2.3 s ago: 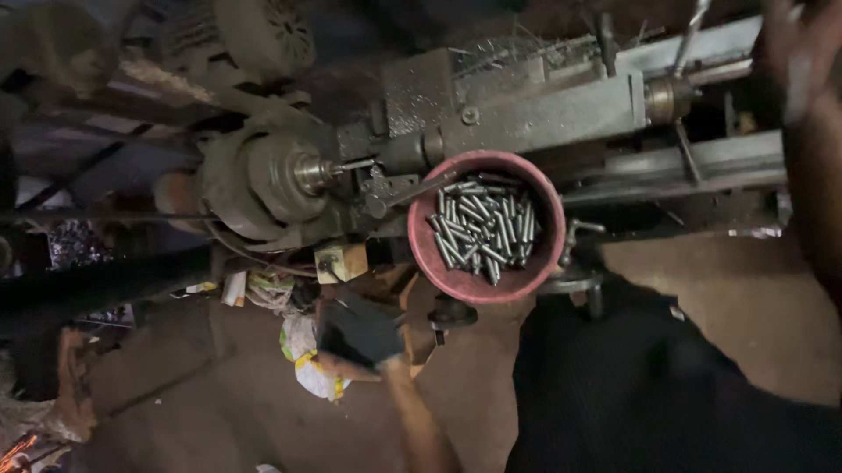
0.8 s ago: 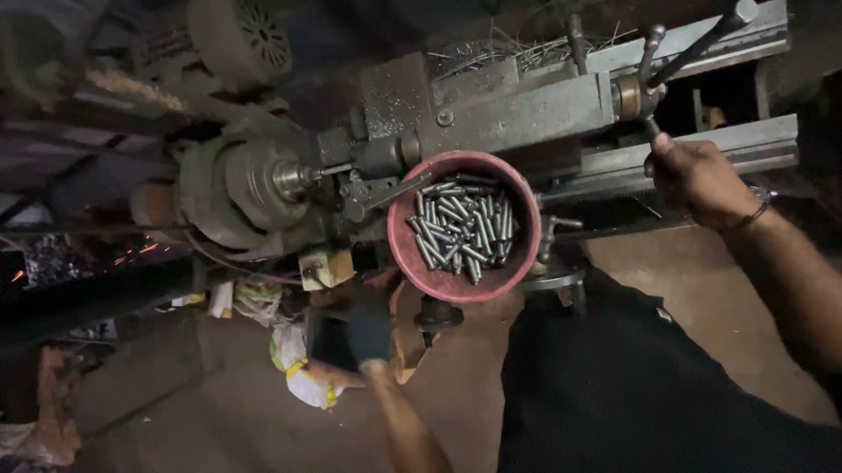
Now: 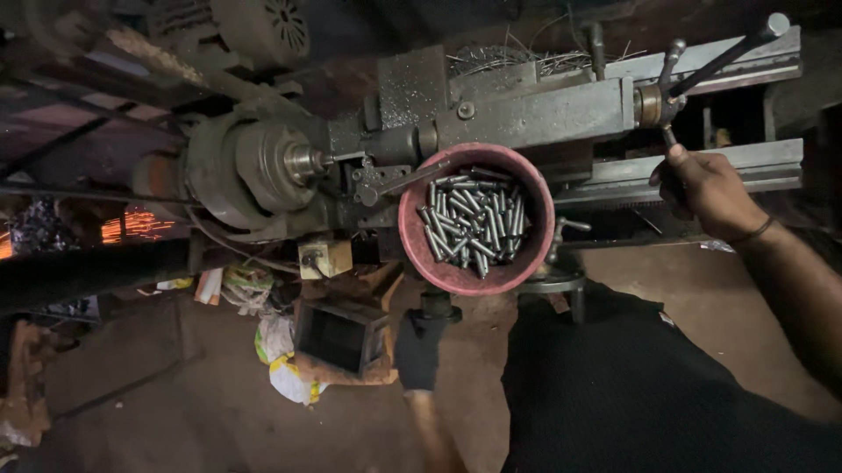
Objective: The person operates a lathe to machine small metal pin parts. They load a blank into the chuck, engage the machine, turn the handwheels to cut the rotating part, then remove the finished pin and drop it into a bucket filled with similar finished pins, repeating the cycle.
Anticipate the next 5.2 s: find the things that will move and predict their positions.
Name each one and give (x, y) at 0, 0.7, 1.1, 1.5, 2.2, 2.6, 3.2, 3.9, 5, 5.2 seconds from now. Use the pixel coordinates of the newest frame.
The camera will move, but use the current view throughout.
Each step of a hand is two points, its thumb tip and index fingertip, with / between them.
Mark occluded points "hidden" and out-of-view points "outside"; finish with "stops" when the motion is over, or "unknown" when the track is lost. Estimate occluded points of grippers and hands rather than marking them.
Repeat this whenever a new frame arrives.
steel pin: hidden hidden hidden hidden (319, 192) (357, 153) (359, 160) (348, 157) stops
left hand: (439, 326)/(431, 313) (426, 318)/(414, 313) (393, 294)/(377, 284) (504, 225)/(500, 228) (342, 200)/(339, 187) (344, 154)/(351, 145) (344, 165)/(350, 155) (405, 305)/(429, 318) (433, 313)/(407, 312) (453, 321)/(434, 316)
right hand: (676, 147)/(658, 184) (651, 111)/(653, 116) (715, 32)/outside (673, 96)/(687, 54) (658, 110)/(652, 79) (661, 107)/(656, 72) (757, 118)/(726, 147) (672, 123)/(662, 156) (655, 135)/(658, 154) (638, 140)/(665, 155)

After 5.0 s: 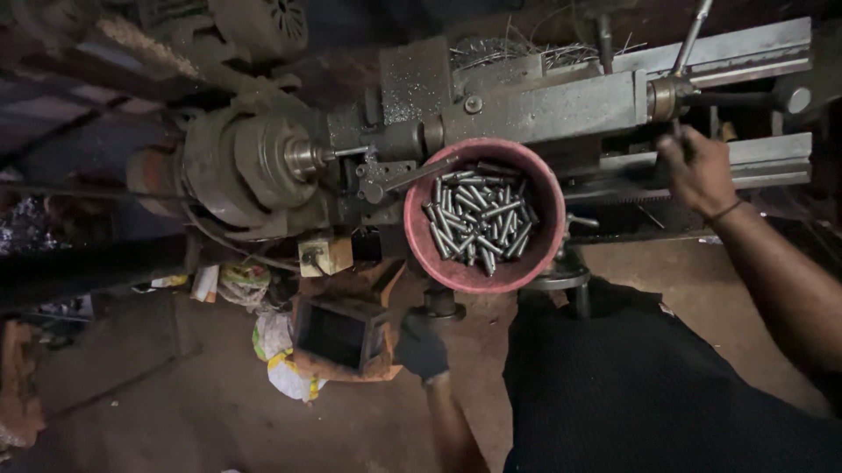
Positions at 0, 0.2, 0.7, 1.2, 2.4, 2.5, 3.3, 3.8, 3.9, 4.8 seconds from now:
left hand: (434, 309)/(407, 308) (454, 317)/(434, 312) (388, 320)/(382, 311) (466, 237)/(466, 228) (353, 153)/(361, 140) (350, 155)/(360, 144) (346, 155)/(347, 148) (422, 308)/(422, 299) (435, 316)/(436, 308) (459, 314)/(426, 298)
right hand: (659, 126)/(662, 146) (641, 132)/(669, 148) (632, 123)/(653, 128) (689, 14)/outside (665, 93)/(670, 58) (671, 83)/(674, 49) (740, 127)/(724, 123) (672, 121)/(664, 144) (675, 122)/(666, 147) (683, 119)/(669, 141)

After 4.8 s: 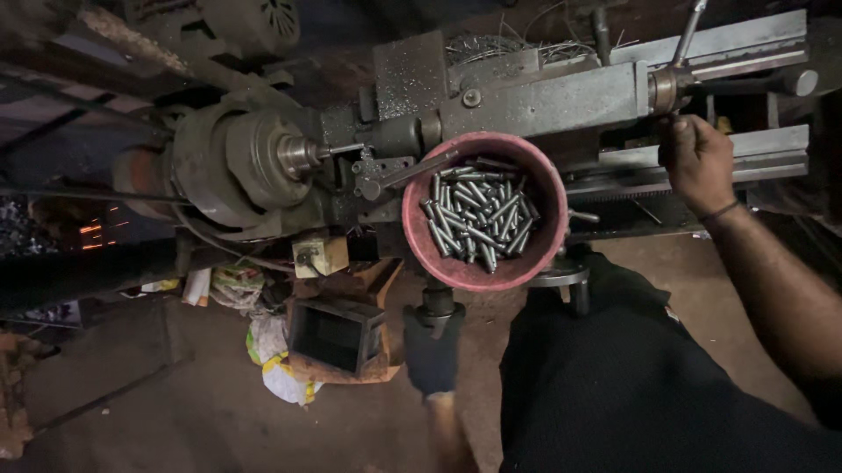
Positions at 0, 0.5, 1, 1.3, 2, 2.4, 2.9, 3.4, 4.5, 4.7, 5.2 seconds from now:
spoked tailstock handwheel: (678, 88) (681, 91) (670, 90) (664, 90) (660, 98) (663, 98) (667, 102) (665, 99) (680, 86) stops
steel pin: hidden hidden hidden hidden hidden (308, 140) hidden hidden (344, 149) stops
left hand: (455, 314)/(422, 298) (457, 307)/(430, 302) (402, 289)/(380, 283) (512, 206)/(515, 196) (416, 225)/(418, 216) (318, 153)/(308, 138) (340, 158)/(347, 147) (344, 155)/(342, 145) (428, 320)/(418, 308) (455, 317)/(426, 310) (448, 314)/(431, 313)
right hand: (676, 115)/(663, 138) (647, 117)/(667, 140) outside (649, 63)/(653, 19) (636, 118)/(644, 98) (654, 114)/(653, 109) (654, 98)/(654, 79) (704, 141)/(693, 124) (674, 126)/(669, 152) (674, 128)/(665, 152) (648, 131)/(672, 153)

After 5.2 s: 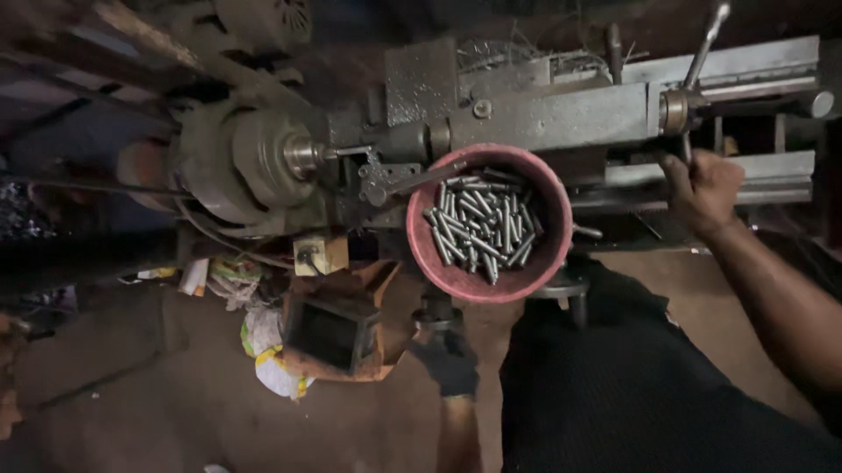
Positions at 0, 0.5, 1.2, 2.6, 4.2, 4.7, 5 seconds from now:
spoked tailstock handwheel: (688, 109) (681, 111) (672, 115) (674, 110) (678, 104) (668, 101) (667, 109)
steel pin: hidden hidden (383, 207) (346, 147) (346, 147) (346, 147) hidden
left hand: (445, 318)/(428, 316) (414, 289)/(402, 299) (390, 211)/(381, 192) (366, 272)/(358, 251) (418, 316)/(399, 311) (460, 264)/(434, 263) (492, 215)/(478, 225)
right hand: (655, 148)/(677, 171) (733, 42)/(767, 0) (661, 112)/(663, 102) (674, 135)/(666, 138) (642, 127)/(662, 139) (708, 46)/(708, 28) (677, 72)/(681, 33)

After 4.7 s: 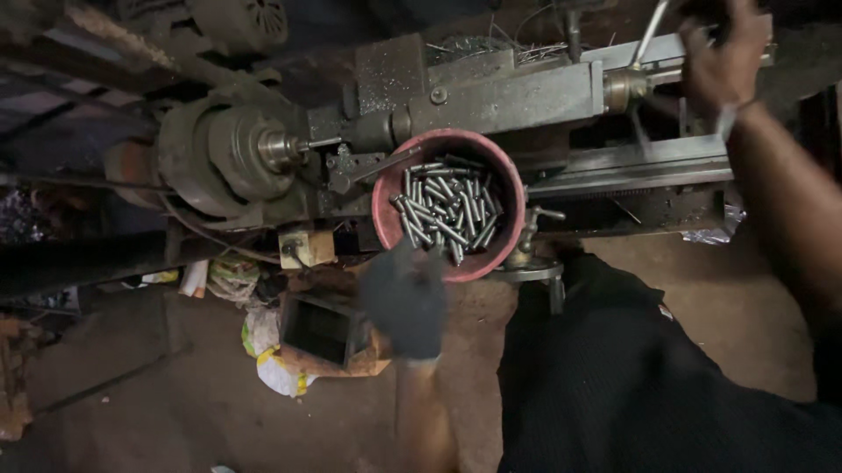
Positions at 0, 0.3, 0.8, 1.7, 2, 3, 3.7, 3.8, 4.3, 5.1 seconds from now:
spoked tailstock handwheel: (634, 87) (629, 94) (622, 103) (631, 100) (632, 100) (644, 96) (653, 93) (652, 93) (656, 96) (649, 99)
left hand: (434, 251)/(411, 251) (465, 203)/(453, 214) (432, 218)/(430, 205) (323, 154)/(323, 138) (322, 153)/(324, 138) (412, 309)/(410, 300) (400, 309)/(380, 310) (402, 315)/(382, 316) (428, 312)/(418, 310) (323, 148)/(323, 140)
right hand: (668, 31)/(666, 14) (638, 58)/(637, 19) (623, 103)/(626, 74) (626, 75)/(630, 18) (637, 82)/(629, 38) (637, 134)/(641, 168) (626, 147)/(633, 161) (626, 150)/(631, 160) (627, 137)/(646, 159) (663, 73)/(662, 36)

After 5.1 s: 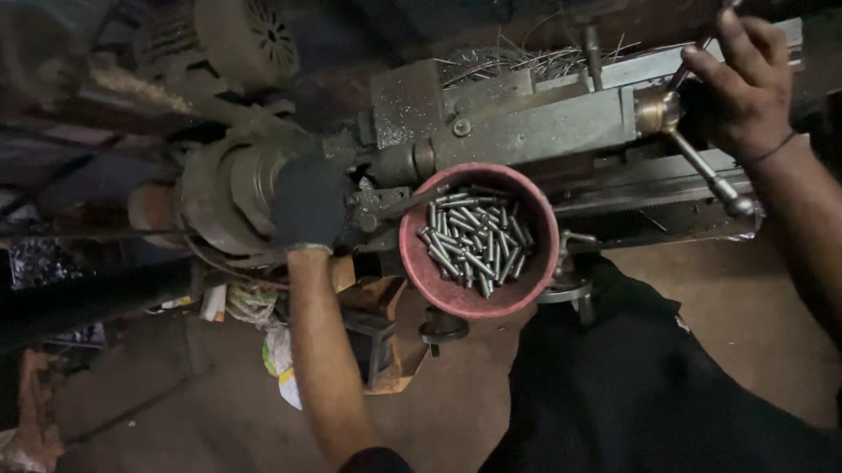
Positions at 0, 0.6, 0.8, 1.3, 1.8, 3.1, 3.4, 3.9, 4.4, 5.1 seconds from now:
spoked tailstock handwheel: (667, 109) (666, 113) (661, 109) (661, 106) (668, 98) (671, 106) (660, 105) (648, 115) (652, 120) (657, 117)
steel pin: hidden hidden hidden hidden hidden hidden hidden (422, 212) (310, 183) (347, 177)
left hand: (337, 176)/(336, 168) (333, 181)/(336, 181) (332, 180)/(330, 170) (417, 331)/(420, 324) (428, 333)/(425, 323) (386, 306)/(377, 298) (491, 200)/(454, 205) (438, 236)/(439, 235) (332, 192)/(329, 182) (333, 183)/(339, 174)
right hand: (680, 82)/(680, 47) (728, 124)/(706, 139) (692, 143)/(683, 128) (667, 138)/(650, 170) (675, 134)/(658, 163) (718, 27)/(735, 7) (664, 79)/(663, 59) (670, 100)/(658, 81) (658, 114)/(665, 79) (661, 107)/(653, 79)

